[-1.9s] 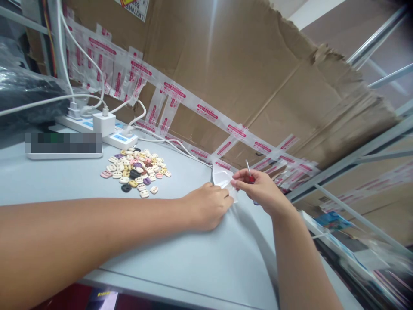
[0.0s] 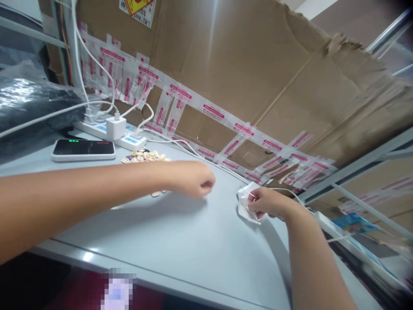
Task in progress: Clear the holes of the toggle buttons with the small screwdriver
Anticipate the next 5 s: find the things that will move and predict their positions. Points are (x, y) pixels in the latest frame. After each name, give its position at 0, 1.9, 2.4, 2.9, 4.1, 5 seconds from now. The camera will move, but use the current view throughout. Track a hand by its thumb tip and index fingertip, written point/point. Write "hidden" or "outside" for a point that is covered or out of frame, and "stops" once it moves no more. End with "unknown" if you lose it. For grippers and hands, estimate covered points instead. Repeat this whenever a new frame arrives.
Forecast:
white tissue: (248, 203) (235, 193) stops
small screwdriver shaft with red collar: (252, 196) hidden hidden hidden (198, 176) (196, 178)
cream toggle button: hidden hidden hidden (172, 167) (192, 165) (191, 169)
left hand: (206, 190)/(204, 196) (174, 168)/(176, 174) (174, 168)/(175, 175) (172, 172)/(176, 174) (191, 164)/(194, 165) (193, 169)/(192, 170)

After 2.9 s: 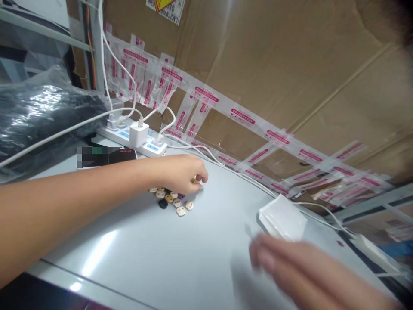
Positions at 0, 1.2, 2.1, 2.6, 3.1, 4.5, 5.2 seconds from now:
cream toggle button: (196, 178) (222, 179) (222, 185) (221, 188) (221, 188) (209, 201) hidden
left hand: (199, 186)/(202, 187) (225, 180)/(224, 180) (228, 187)/(223, 186) (226, 192)/(223, 192) (223, 192)/(221, 192) (217, 184)/(215, 187) (210, 187)/(210, 191)
right hand: (245, 247)/(238, 246) (230, 200)/(220, 203) (230, 203)/(226, 215) (227, 205)/(225, 216) (228, 205)/(229, 217) (223, 201)/(220, 199) (218, 209)/(221, 215)

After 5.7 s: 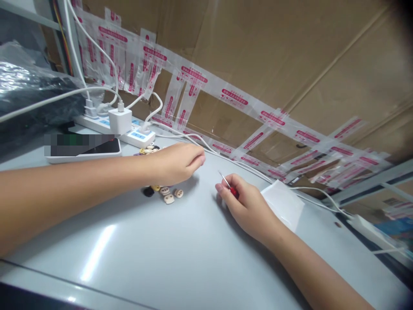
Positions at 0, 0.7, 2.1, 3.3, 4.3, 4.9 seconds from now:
small screwdriver shaft with red collar: (228, 184) (231, 185) (227, 184) (232, 184) (239, 182) (241, 181)
cream toggle button: hidden hidden hidden (214, 188) hidden (209, 173)
left hand: (204, 161)/(199, 169) (202, 165)/(198, 171) (190, 194)/(182, 199) (222, 186)/(213, 190) (209, 172)/(216, 177) (212, 180)/(214, 172)
right hand: (218, 186)/(224, 195) (215, 189)/(215, 192) (216, 188)/(213, 194) (211, 190)/(215, 194) (215, 185)/(219, 189) (219, 182)/(222, 187)

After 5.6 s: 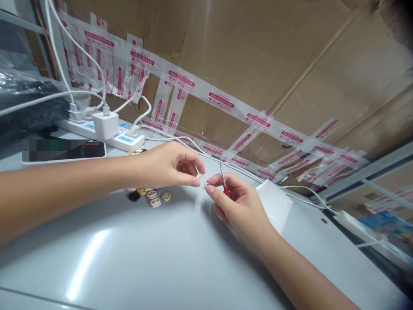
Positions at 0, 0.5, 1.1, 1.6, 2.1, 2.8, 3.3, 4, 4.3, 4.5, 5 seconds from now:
white tissue: (275, 205) (275, 205) (275, 205) (275, 205) (275, 205) (275, 205) (275, 205) (275, 205) (275, 205) (275, 205) (263, 215)
small screwdriver shaft with red collar: (225, 183) (224, 183) (224, 182) (231, 180) (232, 179) (238, 179) (240, 179) (240, 179) (241, 179) (239, 178) (257, 197)
translucent purple screwdriver handle: hidden hidden hidden (230, 225) (229, 226) (232, 228) (235, 226) (235, 229) (236, 228) (237, 230) hidden
cream toggle button: (199, 176) (203, 180) (205, 181) (208, 177) (208, 177) (209, 178) (209, 178) (207, 182) (207, 184) hidden hidden
left hand: (202, 185)/(203, 179) (202, 184)/(213, 182) (207, 188)/(206, 186) (208, 183)/(212, 185) (209, 184)/(211, 184) (207, 179)/(207, 187) (205, 181)/(215, 185) (203, 182)/(213, 190) (206, 184)/(215, 191) (205, 185)/(212, 193) (191, 181)/(202, 188)
right hand: (205, 184)/(207, 187) (203, 183)/(208, 188) (203, 184)/(208, 190) (208, 179)/(212, 185) (208, 178)/(213, 184) (211, 178)/(214, 184) (210, 179)/(214, 185) (210, 181)/(216, 187) (211, 181)/(217, 186) (210, 183)/(216, 188) (259, 206)/(263, 214)

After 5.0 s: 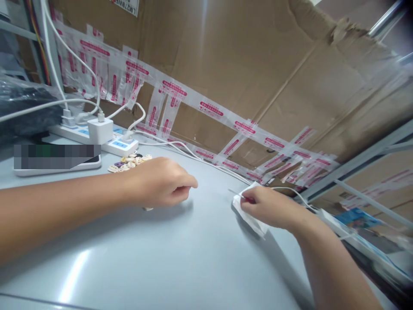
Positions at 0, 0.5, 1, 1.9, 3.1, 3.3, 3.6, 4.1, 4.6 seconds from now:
white tissue: (250, 214) (240, 197) (243, 200) (279, 178) hidden hidden hidden (248, 201) (248, 201)
small screwdriver shaft with red collar: (239, 196) (208, 181) (208, 181) (208, 181) (208, 181) (208, 181) (208, 181) (208, 181) (210, 175)
left hand: (183, 185)/(194, 190) (179, 189)/(183, 197) (177, 191)/(179, 200) (178, 191)/(173, 201) (240, 185)/(230, 218) (220, 162)/(200, 190) (213, 142)/(189, 173) (182, 123)/(197, 144) unknown
right hand: (246, 206)/(250, 214) (244, 205)/(243, 211) (243, 203)/(241, 207) (301, 183)/(276, 175) unknown

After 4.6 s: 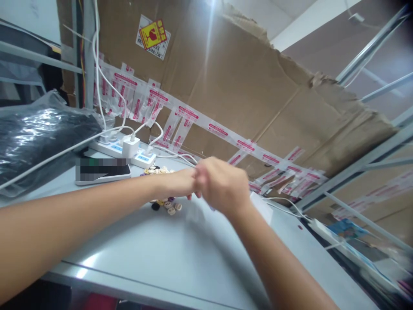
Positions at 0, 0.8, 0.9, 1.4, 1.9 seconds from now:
small screwdriver shaft with red collar: (221, 185) (219, 181) (219, 181) (212, 189) (216, 183)
translucent purple screwdriver handle: (212, 207) (206, 207) (209, 204) (201, 169) (211, 177)
right hand: (201, 169)/(200, 171) (220, 186)/(220, 187) (219, 185)/(220, 186) (212, 194)/(212, 194) (217, 185)/(219, 184)

